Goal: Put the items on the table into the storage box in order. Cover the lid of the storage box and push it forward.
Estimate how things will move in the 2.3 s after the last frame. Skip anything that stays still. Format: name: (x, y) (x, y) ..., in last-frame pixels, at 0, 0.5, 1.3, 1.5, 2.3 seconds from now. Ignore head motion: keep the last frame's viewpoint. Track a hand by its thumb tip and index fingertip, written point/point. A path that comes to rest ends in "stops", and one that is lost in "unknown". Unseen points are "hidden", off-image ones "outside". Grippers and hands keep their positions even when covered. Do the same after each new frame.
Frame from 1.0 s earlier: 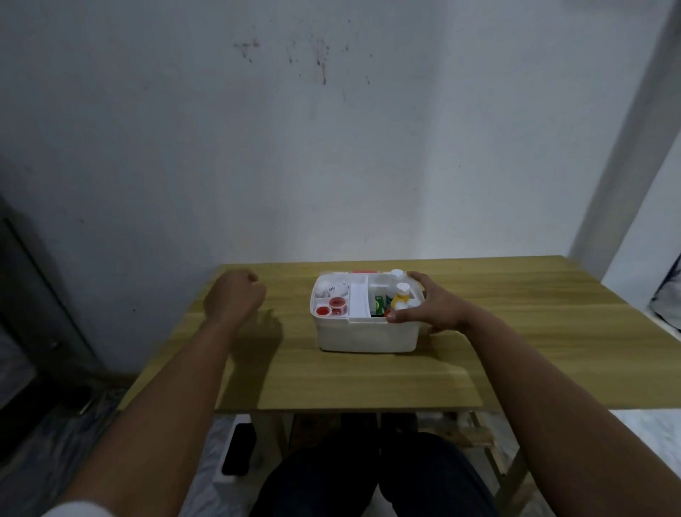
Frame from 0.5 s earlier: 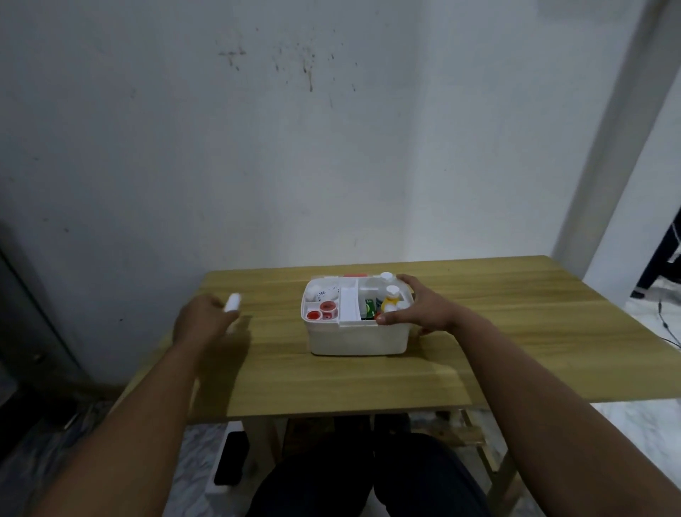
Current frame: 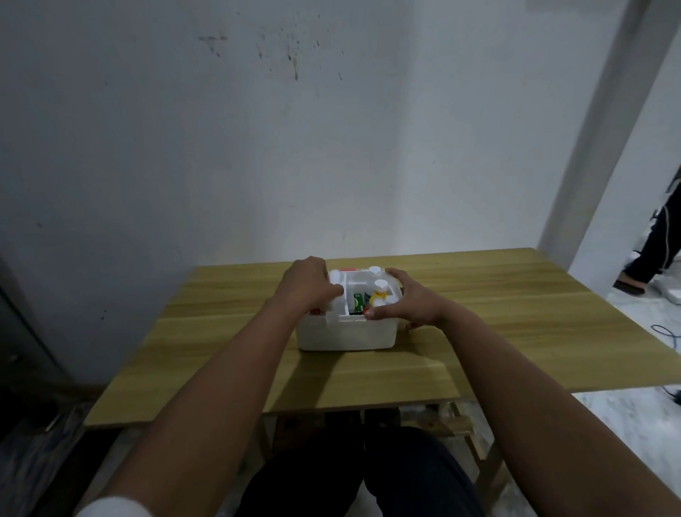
white gauze roll: (335, 280) (335, 297) stops
left hand: (336, 289)/(324, 286) (297, 264)/(291, 278) (285, 215)/(297, 237) (290, 231)/(298, 246) (340, 324)/(305, 268)
right hand: (370, 316)/(388, 272) (389, 258)/(383, 277) (395, 210)/(385, 231) (400, 227)/(392, 259) (360, 326)/(386, 266)

